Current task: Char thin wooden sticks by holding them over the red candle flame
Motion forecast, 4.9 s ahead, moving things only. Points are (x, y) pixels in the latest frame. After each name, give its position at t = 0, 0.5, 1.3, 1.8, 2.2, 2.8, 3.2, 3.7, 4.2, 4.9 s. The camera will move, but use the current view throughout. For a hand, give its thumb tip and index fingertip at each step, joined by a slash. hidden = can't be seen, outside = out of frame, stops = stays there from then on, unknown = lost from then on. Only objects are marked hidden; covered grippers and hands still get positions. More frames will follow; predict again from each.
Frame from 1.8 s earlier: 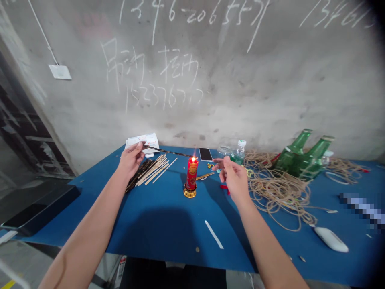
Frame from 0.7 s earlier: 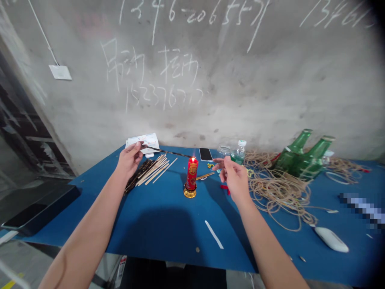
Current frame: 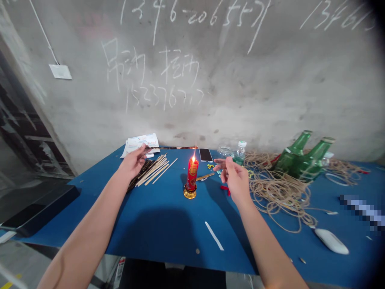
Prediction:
thin charred wooden stick: (172, 148) (182, 153) (196, 157) (202, 158) (204, 158) (205, 158) (206, 158) stops
left hand: (146, 146)/(145, 147) (156, 147)/(156, 150) (170, 151)/(173, 154) (174, 154)/(175, 155) (176, 156)/(178, 155) stops
right hand: (228, 158)/(217, 168) (226, 158)/(217, 161) (227, 157)/(222, 158) (232, 155)/(228, 156) (235, 155)/(231, 155) (235, 155)/(232, 155) (237, 155)/(233, 155) (239, 154)/(235, 155) stops

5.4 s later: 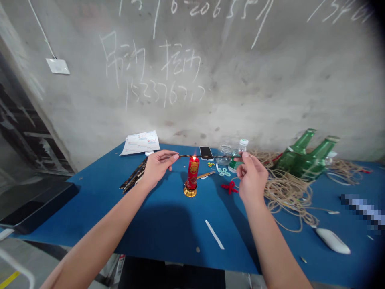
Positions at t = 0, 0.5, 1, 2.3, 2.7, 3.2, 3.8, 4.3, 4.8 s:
thin charred wooden stick: (210, 157) (211, 157) (212, 157) (217, 156) (206, 155) (196, 154) (186, 154) stops
left hand: (178, 157)/(178, 155) (179, 157)/(178, 156) (180, 157)/(181, 155) (176, 155)/(178, 154) (174, 151)/(177, 152) (169, 148)/(169, 149) (156, 146)/(156, 146) stops
right hand: (245, 153)/(239, 155) (245, 153)/(240, 156) (246, 152)/(242, 155) (254, 154)/(249, 155) (241, 153)/(235, 155) (228, 155)/(222, 153) (221, 159)/(217, 157) stops

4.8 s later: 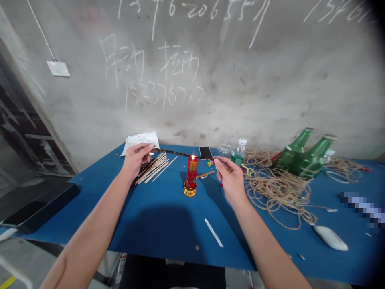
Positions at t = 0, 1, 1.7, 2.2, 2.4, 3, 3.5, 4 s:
thin charred wooden stick: (183, 154) (182, 153) (181, 153) (176, 141) (156, 133) (132, 174) stops
left hand: (154, 146)/(154, 147) (153, 144)/(153, 145) (151, 143)/(152, 145) (146, 140)/(147, 140) (131, 140)/(129, 138) (122, 185)/(119, 185) (123, 189)/(122, 186) (121, 186)/(119, 182)
right hand: (216, 160)/(214, 158) (215, 160)/(214, 158) (222, 157)/(217, 158) (226, 157)/(220, 158) (229, 156)/(223, 157) (224, 158)/(221, 160) (222, 160)/(219, 160) (219, 161)/(217, 160)

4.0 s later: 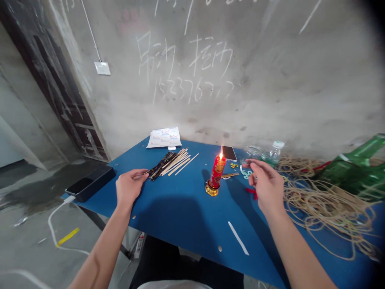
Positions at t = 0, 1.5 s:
thin charred wooden stick: (160, 166) (219, 152)
left hand: (149, 174)/(147, 171) (189, 153)/(186, 148)

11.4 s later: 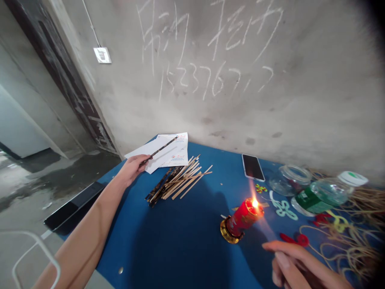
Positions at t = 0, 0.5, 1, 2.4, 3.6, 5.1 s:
thin charred wooden stick: (159, 150) (160, 170) stops
thin pale wooden stick: hidden hidden hidden (173, 168) (274, 211) (265, 209)
left hand: (150, 156)/(153, 160) (156, 164)/(151, 167) (176, 182)/(174, 182) (163, 170)/(161, 166) (221, 193)/(217, 184) (216, 189)/(213, 181)

